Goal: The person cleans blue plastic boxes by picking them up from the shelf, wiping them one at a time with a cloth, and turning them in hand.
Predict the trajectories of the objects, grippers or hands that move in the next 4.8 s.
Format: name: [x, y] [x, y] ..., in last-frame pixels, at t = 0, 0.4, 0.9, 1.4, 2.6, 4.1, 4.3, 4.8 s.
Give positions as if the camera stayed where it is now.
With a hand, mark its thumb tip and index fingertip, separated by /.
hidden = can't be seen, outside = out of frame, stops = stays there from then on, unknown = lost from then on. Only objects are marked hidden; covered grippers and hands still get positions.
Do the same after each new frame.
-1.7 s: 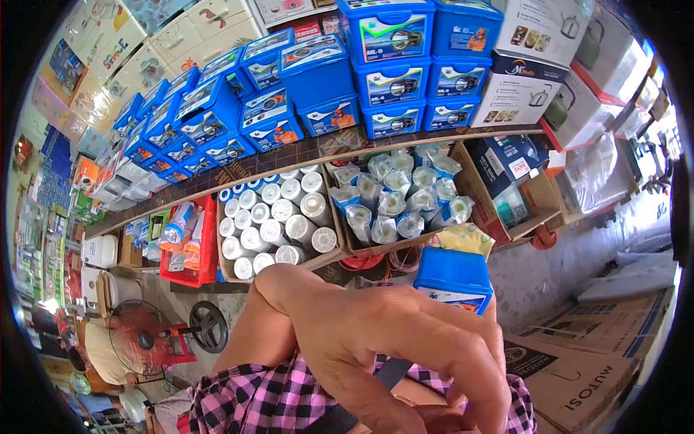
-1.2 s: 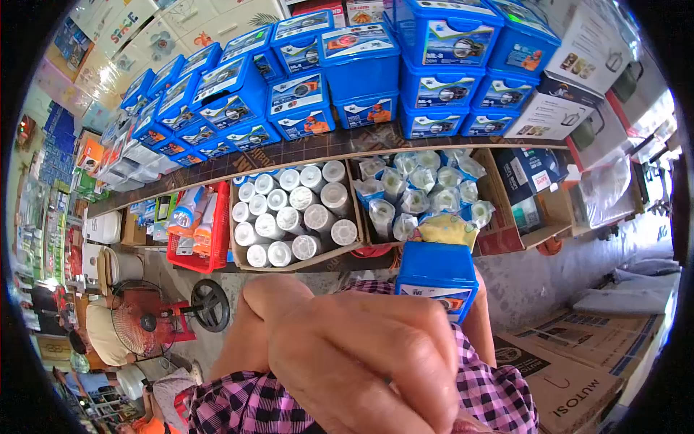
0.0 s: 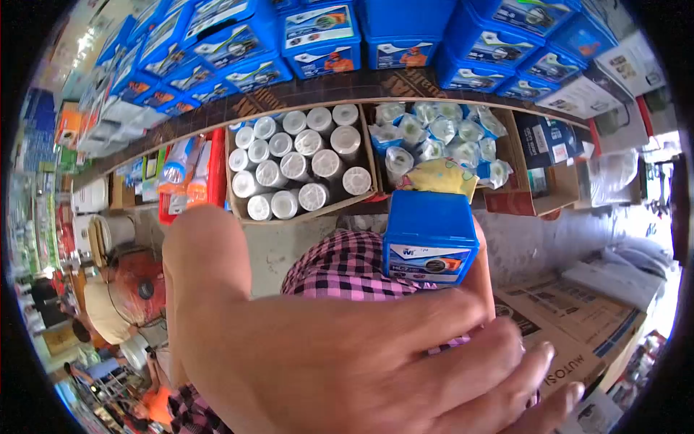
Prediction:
yellow patterned cloth: hidden hidden [433, 173] [403, 171] [423, 137] [356, 109] [345, 109] [387, 146]
blue plastic box with orange headlamp label: hidden hidden [422, 228] [371, 186] [375, 143] [331, 19] [325, 11] [313, 2]
left hand: [437, 397]/[498, 368] [524, 337]/[539, 289] [338, 312]/[356, 213] [377, 215]/[341, 139] [350, 148]/[392, 148] [302, 66]/[258, 34] [292, 64]/[257, 33] [332, 43]/[305, 11]

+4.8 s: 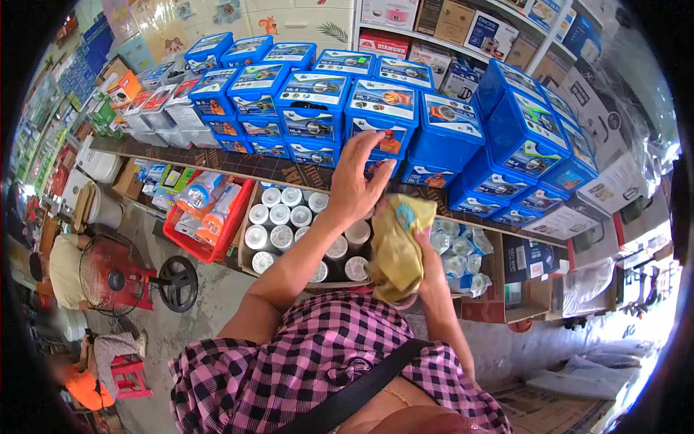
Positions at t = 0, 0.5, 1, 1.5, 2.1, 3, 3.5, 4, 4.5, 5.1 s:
yellow patterned cloth: [399, 245] [434, 307] [385, 276] [345, 205] [363, 218] [437, 238] [444, 212] [419, 219] [406, 263] [397, 230]
large blue plastic box with black headlamp label: [314, 105] [314, 105] [308, 135] [307, 172] [351, 279] [371, 267] [371, 248] [365, 235] [344, 230] [345, 281]
left hand: [391, 163]/[382, 133] [335, 124]/[314, 88] [308, 164]/[266, 140] [287, 202]/[263, 137] [332, 307]/[338, 237] [350, 255]/[365, 243] [344, 241]/[367, 241] [331, 229]/[372, 234] [298, 227]/[344, 224] [332, 270]/[339, 240]
right hand: [416, 229]/[402, 218] [455, 299]/[443, 290] [402, 270]/[398, 254] [344, 201]/[357, 186] [361, 238]/[372, 224] [432, 258]/[436, 245] [434, 232]/[444, 209] [413, 238]/[421, 225] [397, 278]/[409, 256] [376, 261]/[391, 232]

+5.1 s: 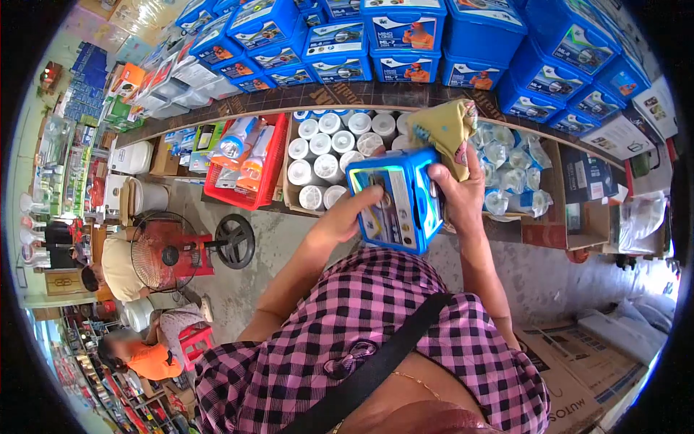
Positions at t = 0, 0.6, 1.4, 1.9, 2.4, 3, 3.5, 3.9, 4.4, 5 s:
yellow patterned cloth: [447, 130] [461, 147] [417, 141] [463, 176] [409, 210] [442, 218] [455, 211] [431, 193] [426, 147] [455, 198]
large blue plastic box with black headlamp label: [396, 201] [397, 158] [404, 209] [396, 218] [396, 236] [400, 230] [412, 222] [411, 222] [428, 218] [396, 195]
left hand: [378, 187]/[383, 153] [367, 147]/[409, 141] [407, 226]/[418, 143] [379, 235]/[374, 177] [395, 259]/[383, 183] [394, 259]/[378, 185] [406, 249]/[390, 175] [406, 239]/[394, 175] [409, 247]/[412, 172] [359, 179]/[383, 181]
right hand: [427, 169]/[441, 134] [430, 173]/[452, 153] [434, 188]/[420, 156] [463, 200]/[465, 174] [413, 236]/[411, 189] [439, 220]/[444, 205] [449, 214]/[455, 201] [428, 201]/[436, 185] [429, 145]/[422, 140] [473, 183]/[455, 174]

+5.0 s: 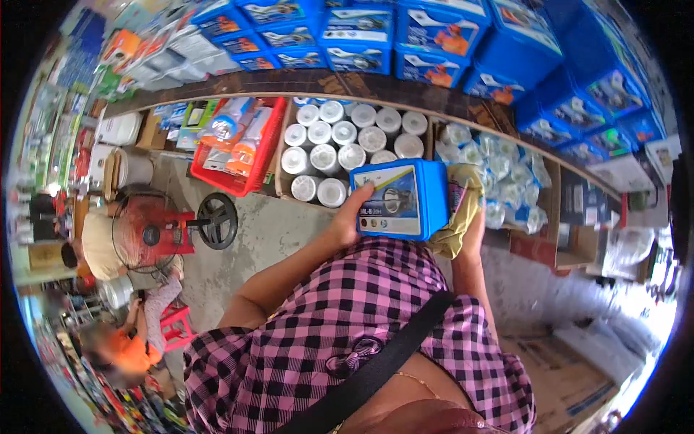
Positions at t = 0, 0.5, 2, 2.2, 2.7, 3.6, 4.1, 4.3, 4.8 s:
yellow patterned cloth: [458, 208] [382, 192] [300, 78] [302, 73] [329, 114] [433, 175] [451, 230] [474, 252] [469, 254]
large blue plastic box with black headlamp label: [398, 199] [332, 70] [353, 9] stops
small blue plastic box with headlamp label: [280, 8] [280, 8] [280, 8] [280, 8] outside [388, 175] [438, 237] [450, 254] [441, 264]
left hand: [366, 182]/[389, 185] [284, 77]/[317, 66] [245, 45]/[239, 28] [252, 2]/outside [276, 14]/outside [392, 210]/[404, 121] [436, 260]/[454, 192] [442, 278]/[471, 213] [436, 291]/[466, 234]
right hand: [478, 197]/[460, 184] [385, 195]/[400, 142] [309, 71]/[308, 25] [311, 60]/[319, 9] [339, 100]/[353, 68] [437, 176]/[449, 142] [457, 246]/[479, 212] [475, 247]/[487, 232] [476, 249]/[471, 237]

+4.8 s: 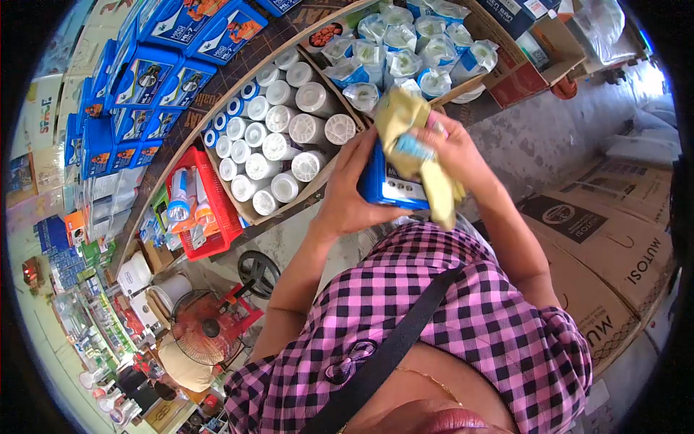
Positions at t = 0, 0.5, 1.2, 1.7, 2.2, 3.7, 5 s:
yellow patterned cloth: [412, 143] [432, 142] [434, 134] [438, 130] [443, 151] [444, 156] [464, 172]
small blue plastic box with headlamp label: [393, 177] [384, 151] [383, 135] [410, 170] [395, 144] [398, 165] [426, 185]
left hand: [405, 210]/[377, 128] [403, 184]/[338, 131] [404, 164]/[357, 125] [416, 203]/[396, 147] [363, 165]/[375, 141] [365, 168]/[395, 143] [398, 171]/[389, 144]
right hand: [410, 133]/[402, 125] [423, 128]/[412, 99] [419, 133]/[419, 106] [433, 107]/[417, 111] [449, 126]/[434, 116] [442, 138]/[438, 105] [449, 153]/[429, 120]

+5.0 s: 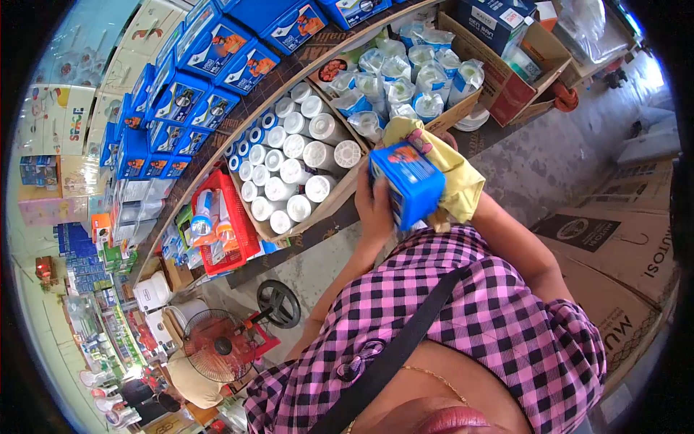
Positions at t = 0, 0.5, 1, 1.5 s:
yellow patterned cloth: [447, 174] [455, 156] [400, 146] [327, 119]
small blue plastic box with headlamp label: [406, 182] [417, 168] [370, 162] [320, 156]
left hand: [384, 175]/[379, 155] [379, 156]/[401, 155] [344, 170]/[378, 152] [292, 172]/[326, 153]
right hand: [430, 157]/[411, 132] [435, 130]/[424, 137] [382, 140]/[390, 125] [318, 121]/[318, 115]

